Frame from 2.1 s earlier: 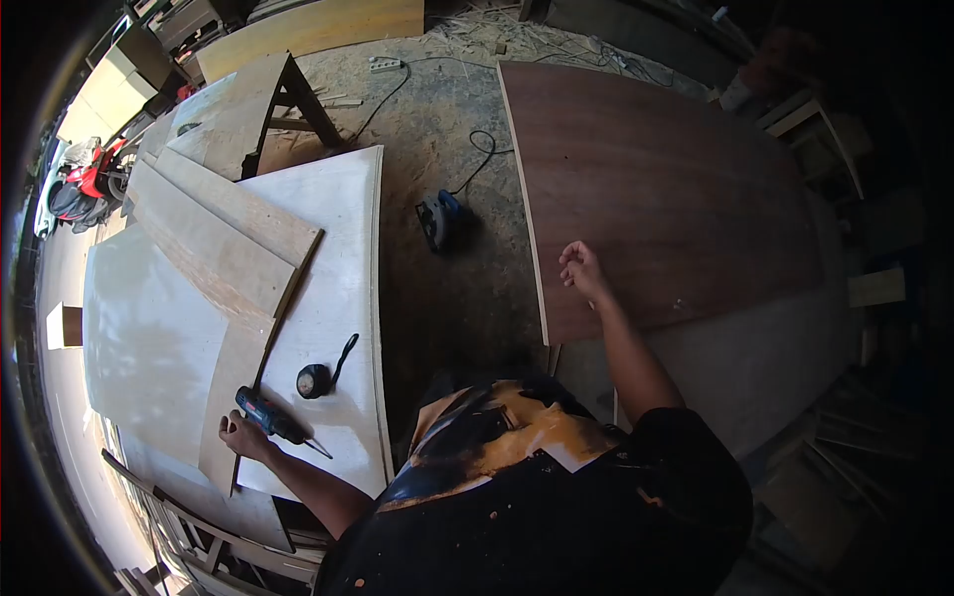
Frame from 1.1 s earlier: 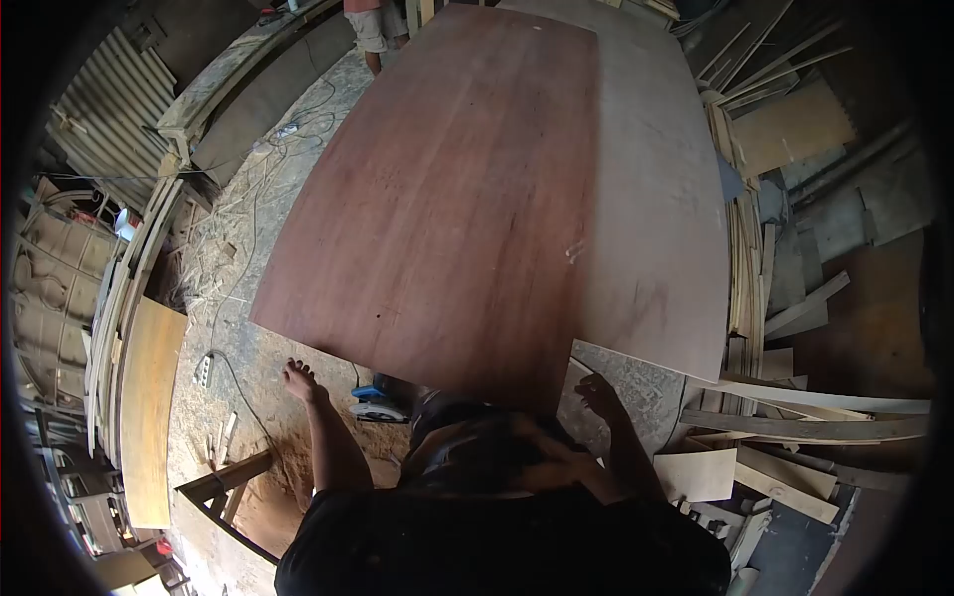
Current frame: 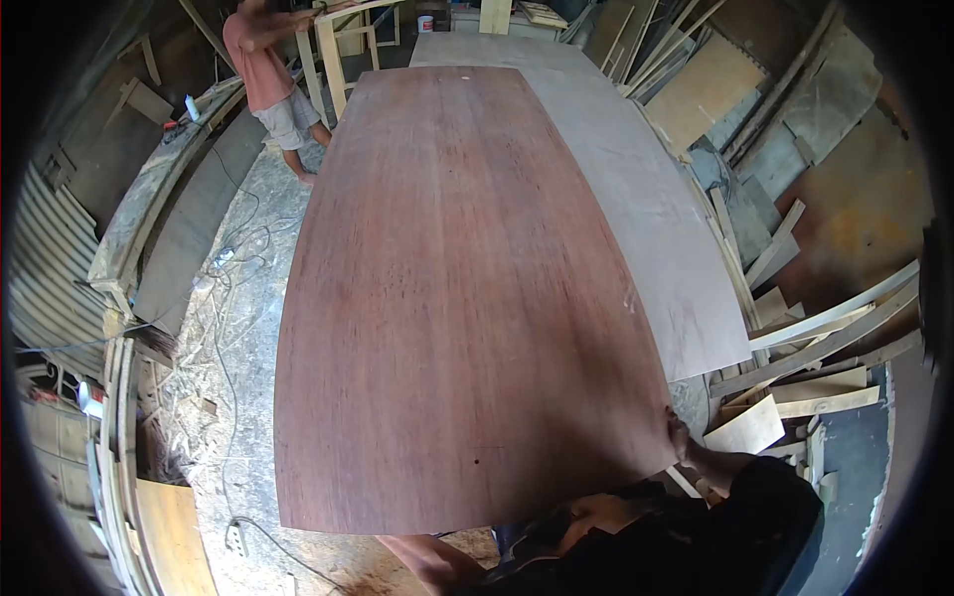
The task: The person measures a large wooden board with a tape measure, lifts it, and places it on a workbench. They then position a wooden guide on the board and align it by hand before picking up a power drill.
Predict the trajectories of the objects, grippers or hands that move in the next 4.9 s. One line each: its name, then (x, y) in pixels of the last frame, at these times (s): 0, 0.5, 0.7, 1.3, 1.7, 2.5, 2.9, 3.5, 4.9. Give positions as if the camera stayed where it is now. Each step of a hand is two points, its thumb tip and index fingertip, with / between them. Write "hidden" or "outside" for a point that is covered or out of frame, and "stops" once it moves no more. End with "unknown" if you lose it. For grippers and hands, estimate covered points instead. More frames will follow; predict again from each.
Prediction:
large plywood board, reddish on one side: (447, 276) (508, 253) (528, 239) (415, 212) (501, 239) (653, 244) (715, 202) (799, 179) (716, 246)
left hand: (340, 504)/(342, 481) (228, 529)/(204, 472) (201, 573)/(148, 491) unknown
right hand: (670, 408)/(651, 411) (659, 414)/(636, 419) (636, 420)/(611, 424) (604, 425)/(580, 429) (605, 434)/(605, 447) (726, 373)/(720, 379) (779, 295)/(770, 297) (770, 249)/(763, 251) (716, 209)/(705, 216)

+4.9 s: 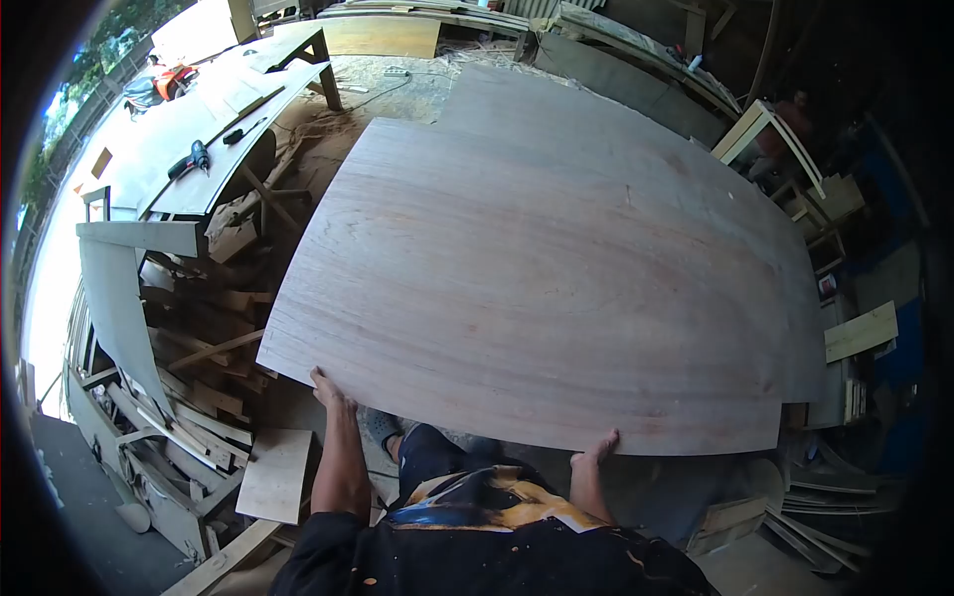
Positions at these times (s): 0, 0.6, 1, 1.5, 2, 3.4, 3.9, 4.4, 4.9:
large plywood board, reddish on one side: (544, 291) (554, 287) (548, 282) (548, 292) (593, 311) (616, 292) (611, 243) (599, 188) (590, 178)
left hand: (312, 364)/(325, 366) (342, 362)/(350, 371) (356, 360)/(357, 374) (358, 372)/(364, 392) (537, 390)/(523, 387) (611, 421)/(617, 391) (619, 338)/(625, 311) (594, 251)/(605, 227) (595, 221)/(601, 199)
right hand: (616, 429)/(605, 420) (636, 417)/(633, 416) (642, 409)/(638, 410) (637, 422)/(627, 431) (699, 412)/(702, 415) (691, 420)/(697, 400) (689, 349)/(696, 329) (673, 278)/(681, 259) (671, 247)/(678, 229)

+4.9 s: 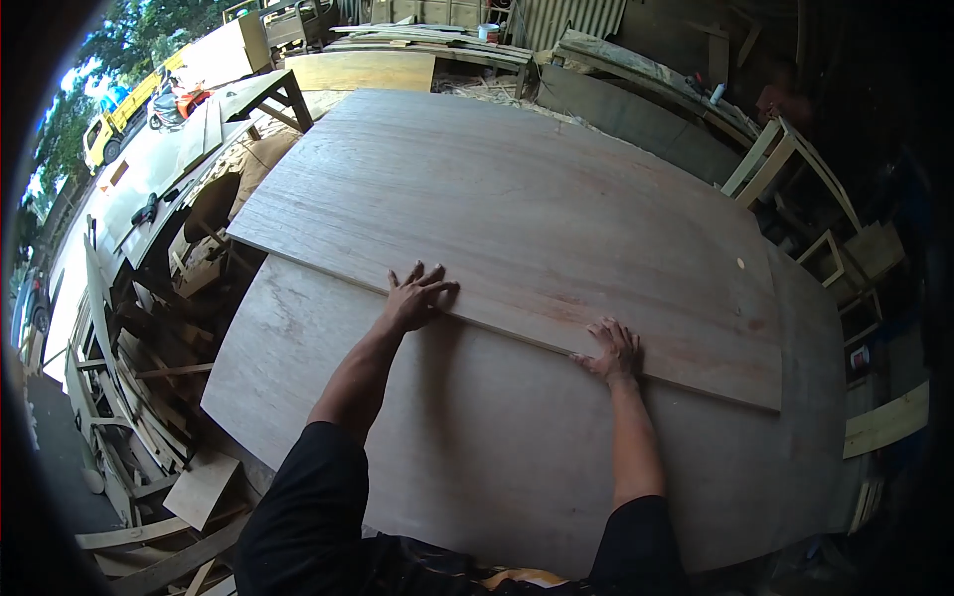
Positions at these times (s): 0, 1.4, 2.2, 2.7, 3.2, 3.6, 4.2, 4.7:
large plywood board, reddish on one side: (529, 238) (492, 211) stops
left hand: (439, 317)/(453, 285) (159, 442)/(164, 448) (190, 210)/(195, 212) (197, 132)/(201, 136) (182, 162)/(175, 167) (184, 164)/(176, 168) (182, 167)/(175, 170) (186, 157)/(182, 165)
right hand: (576, 359)/(594, 329) (283, 376)/(305, 349) (292, 356)/(318, 351) (311, 327)/(331, 331) (316, 173)/(342, 163) (339, 171)/(359, 175) (322, 68)/(324, 69) (248, 105)/(250, 108)

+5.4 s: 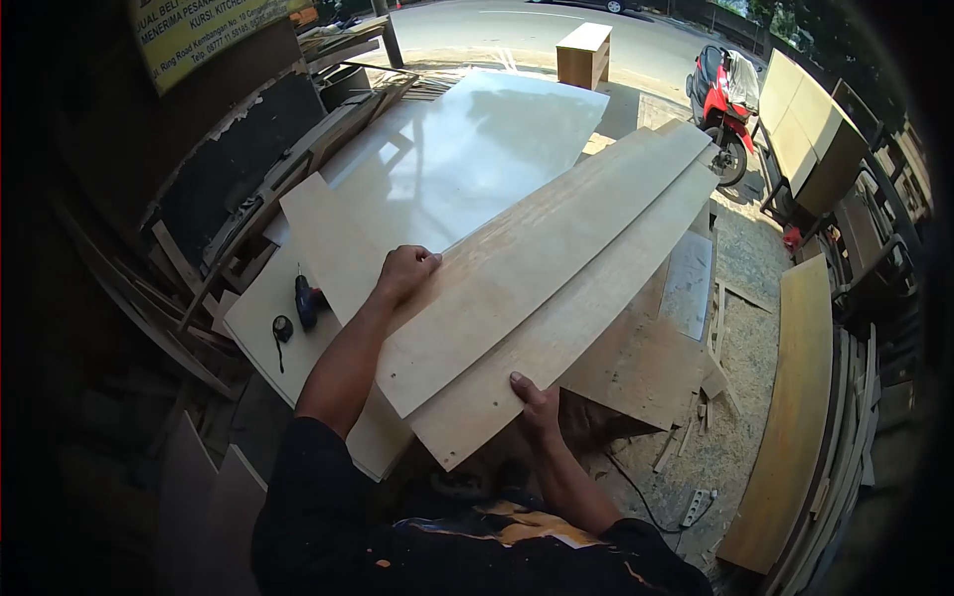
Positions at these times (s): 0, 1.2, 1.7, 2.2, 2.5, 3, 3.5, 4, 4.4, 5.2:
L-shaped wooden cutting guide: (544, 283) outside outside outside (318, 588) outside outside outside outside outside
left hand: (438, 260)/(430, 266) outside outside outside outside outside outside outside stops
right hand: (515, 379)/(518, 364) outside outside outside outside outside outside outside outside outside

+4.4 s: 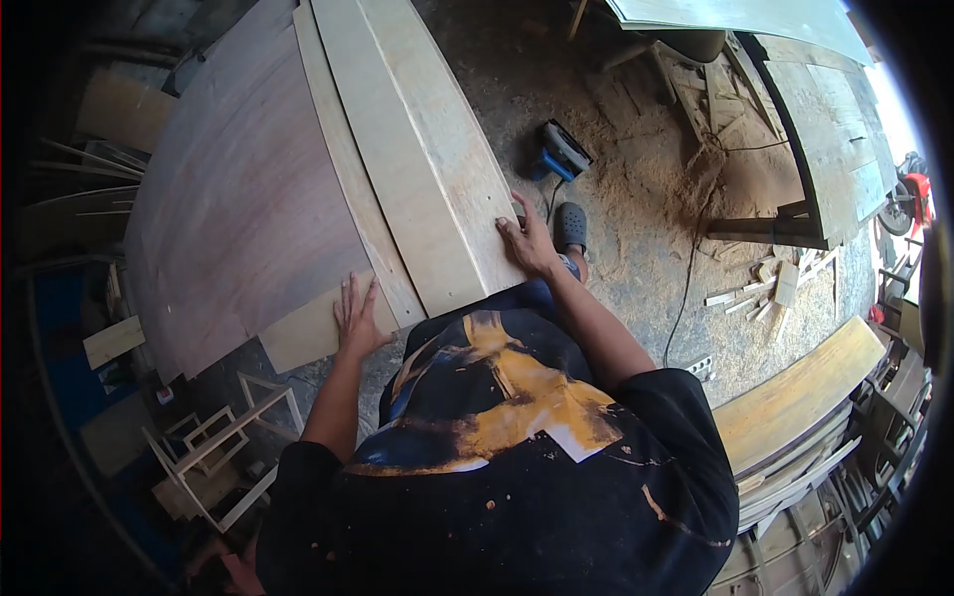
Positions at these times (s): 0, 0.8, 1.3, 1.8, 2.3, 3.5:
L-shaped wooden cutting guide: (410, 156) (395, 143) stops

